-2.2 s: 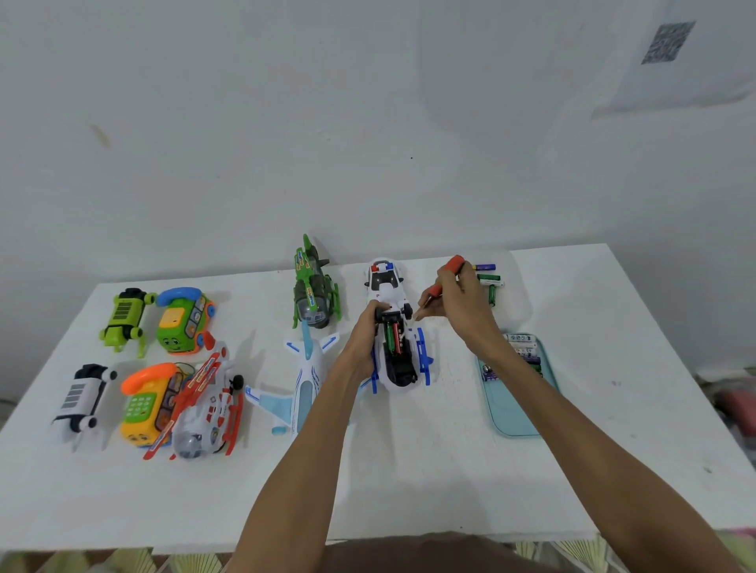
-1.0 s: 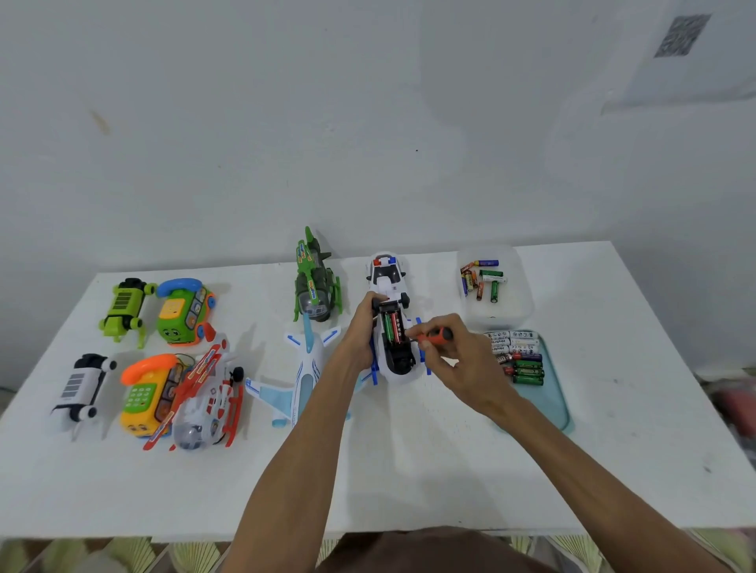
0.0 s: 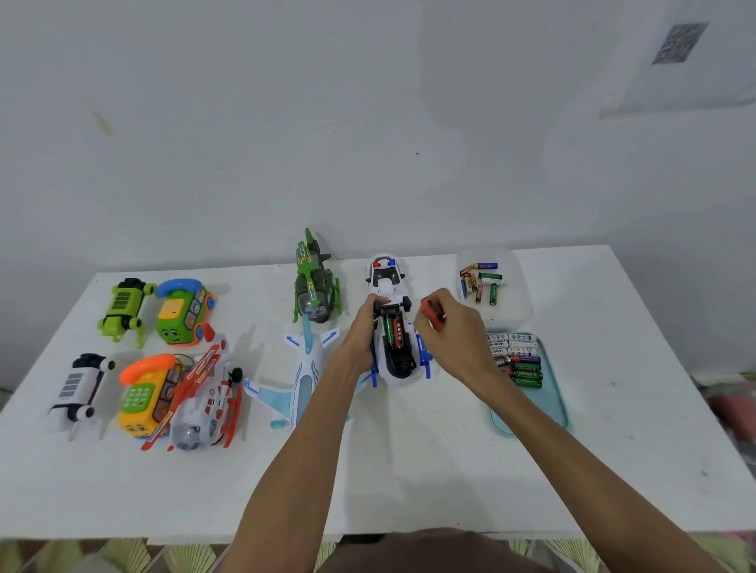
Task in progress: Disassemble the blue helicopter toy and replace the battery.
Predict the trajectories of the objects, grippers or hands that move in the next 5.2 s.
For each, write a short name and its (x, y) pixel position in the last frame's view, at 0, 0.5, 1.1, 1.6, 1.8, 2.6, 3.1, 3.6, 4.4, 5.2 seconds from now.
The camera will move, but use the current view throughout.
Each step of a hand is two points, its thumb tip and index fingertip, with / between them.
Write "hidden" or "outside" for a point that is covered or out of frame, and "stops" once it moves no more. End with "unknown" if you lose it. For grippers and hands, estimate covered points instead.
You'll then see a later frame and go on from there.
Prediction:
blue and white toy helicopter: (398, 345) (397, 349) (401, 347) (432, 361) (441, 369) (440, 368) (440, 367) (441, 368) (446, 372) (443, 373)
red-handled screwdriver: (431, 312) (410, 329) (420, 313) (486, 298) (516, 326) (518, 362) (528, 346) (531, 313) (477, 302) (454, 339)
red battery: (399, 331) (399, 322) (400, 311) (461, 300) (494, 332) (500, 386) stops
green battery: (389, 331) (389, 331) (389, 331) (389, 331) (389, 331) (389, 331) (389, 331) (389, 331) (389, 331) (436, 353)
left hand: (391, 305)/(405, 317) (390, 304)/(408, 316) (396, 307)/(406, 319) (429, 319)/(442, 332) (438, 328)/(453, 341) stops
right hand: (423, 311)/(428, 315) (387, 338)/(412, 336) (405, 322)/(418, 323) (473, 305)/(471, 302) (502, 336)/(503, 333) (509, 378)/(516, 372) (513, 351)/(522, 352) (526, 300)/(522, 303) (473, 293)/(478, 297) (439, 342)/(442, 336)

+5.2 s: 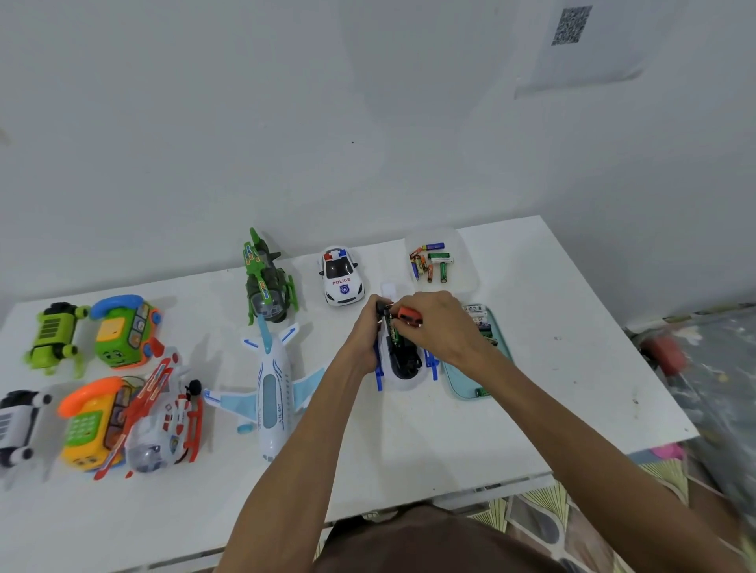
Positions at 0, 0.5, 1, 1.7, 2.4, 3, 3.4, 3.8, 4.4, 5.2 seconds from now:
red-handled screwdriver: (409, 315) (470, 297) (471, 336) (464, 279) (427, 288) (428, 267) (424, 296) (411, 330) (441, 285) (437, 276)
green battery: (393, 331) (441, 320) (459, 328) (479, 336) stops
right hand: (394, 321)/(397, 315) (444, 306)/(453, 312) (466, 350)/(473, 352) (456, 275)/(462, 266) (419, 293)/(425, 278) (427, 259)/(431, 252) (412, 295)/(406, 290) (406, 332)/(397, 323) (425, 267)/(438, 288) (423, 256)/(438, 286)

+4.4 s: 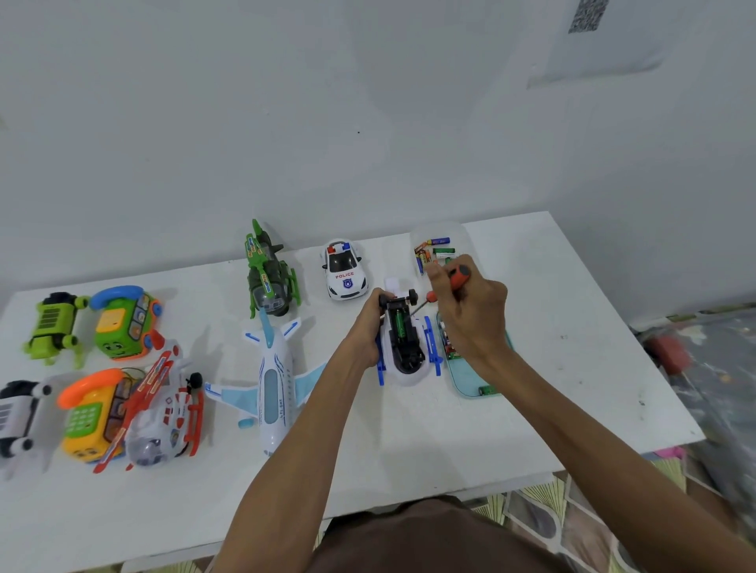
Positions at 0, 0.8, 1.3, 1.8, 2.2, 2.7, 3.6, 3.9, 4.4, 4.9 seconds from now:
blue and white toy helicopter: (405, 341) (406, 343) (404, 342) (404, 341) (405, 342) (406, 342) (384, 340) stops
red-handled screwdriver: (449, 284) (445, 273) (431, 291) (449, 298) (499, 327) (495, 323) (427, 329) stops
green battery: (402, 326) (402, 326) (415, 323) (428, 320) (458, 333) (488, 346) stops
green battery: (449, 267) (449, 267) (449, 267) (449, 267) (449, 267) (449, 267) (449, 267) (449, 267) (438, 251) (385, 309)
left hand: (399, 301)/(409, 315) (400, 303)/(408, 318) (397, 300)/(410, 315) (397, 303)/(408, 316) (399, 302)/(410, 316) (398, 302)/(411, 316) (376, 298)/(388, 312) stops
right hand: (433, 264)/(444, 286) (430, 253)/(445, 283) (405, 289)/(425, 302) (439, 317)/(448, 321) (502, 355)/(505, 345) (492, 338)/(501, 332) (424, 303)/(431, 308) (461, 265)/(453, 257) (432, 259)/(431, 249) (394, 311)/(392, 302)

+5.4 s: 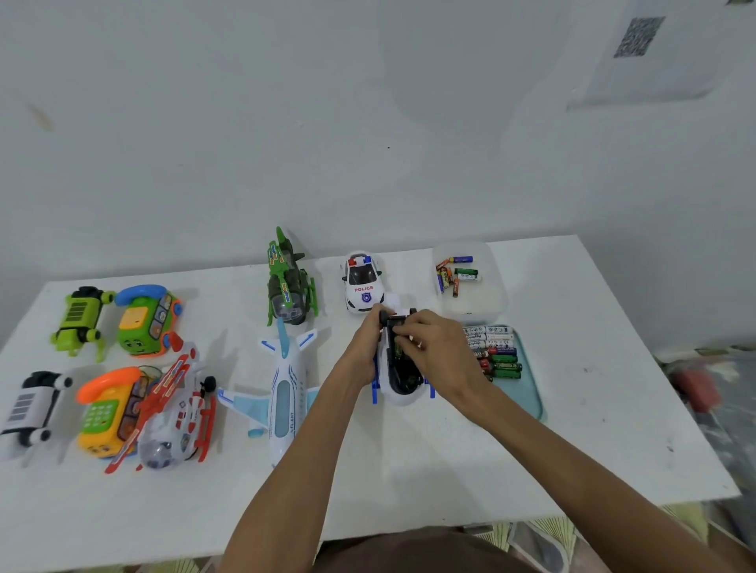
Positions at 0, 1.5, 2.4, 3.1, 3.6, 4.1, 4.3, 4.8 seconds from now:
blue battery: (441, 282) (445, 276) (392, 340) stops
white battery: (468, 278) (468, 278) (468, 278) (468, 278) (468, 278) (455, 280) (443, 302) (403, 345)
right hand: (400, 339)/(393, 328) (443, 290)/(451, 268) (395, 348)/(398, 332) (441, 302)/(437, 296) (476, 285)/(472, 271) (460, 281)/(448, 276) (438, 301)/(433, 290) (403, 362)/(396, 342)

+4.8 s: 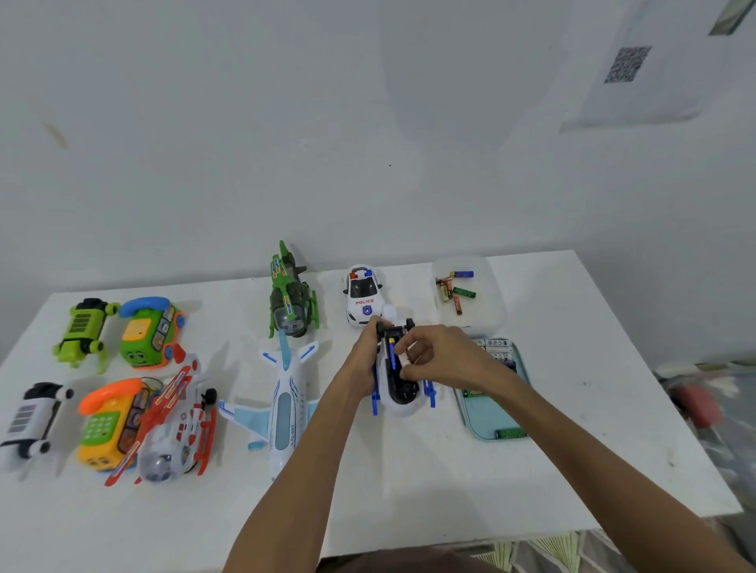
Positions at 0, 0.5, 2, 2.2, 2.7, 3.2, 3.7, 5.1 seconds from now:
red-handled screwdriver: hidden hidden hidden hidden hidden (443, 355) (448, 313) (468, 341)
left hand: (391, 326)/(400, 340) (392, 327)/(404, 341) (391, 322)/(404, 343) (394, 320)/(411, 339) (393, 313)/(419, 336) (401, 339)/(408, 346) (401, 340)/(405, 336) (410, 338)/(409, 334)
right hand: (403, 375)/(397, 355) (399, 373)/(397, 358) (416, 354)/(402, 340) (406, 381)/(407, 362) (404, 334)/(409, 346) (442, 351)/(453, 360) (439, 323)/(444, 299) (456, 342)/(449, 331)

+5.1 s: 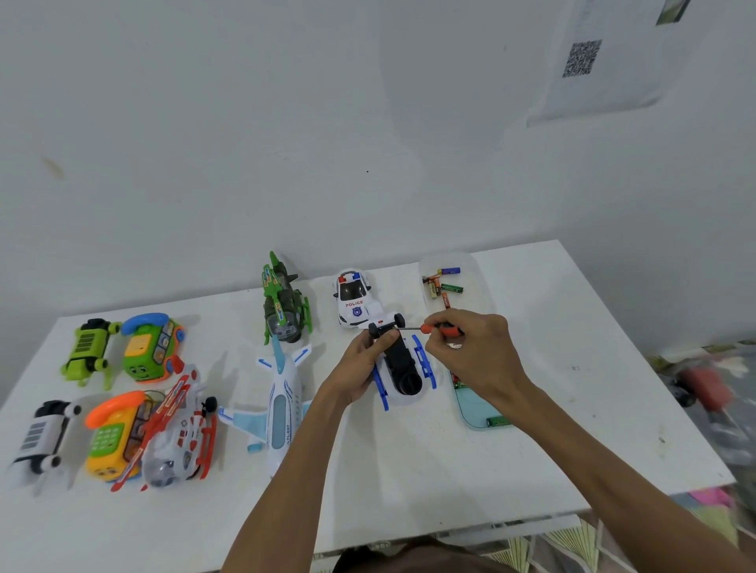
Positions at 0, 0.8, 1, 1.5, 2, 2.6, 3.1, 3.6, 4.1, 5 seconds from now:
blue and white toy helicopter: (402, 364) (402, 364) (401, 363) (402, 364) (405, 364) (403, 361) (400, 358) (403, 362) (400, 361) (371, 354)
red-handled screwdriver: (443, 330) (441, 340) (437, 336) (428, 324) (419, 313) (421, 307) (423, 302) (426, 315) (429, 328) (413, 339)
left hand: (396, 334)/(397, 331) (398, 330)/(395, 329) (394, 334)/(394, 331) (399, 340)/(396, 331) (401, 340)/(398, 330) (403, 336)/(395, 330) (399, 332)/(390, 327) (399, 337)/(398, 331) (399, 333)/(393, 330) (363, 325)/(359, 316)
right hand: (435, 332)/(428, 322) (432, 341)/(424, 330) (429, 335)/(422, 326) (408, 305)/(426, 298) (410, 292)/(428, 275) (407, 309)/(423, 299) (411, 302)/(417, 278) (405, 303)/(418, 289) (416, 314)/(455, 333) (414, 334)/(423, 345)

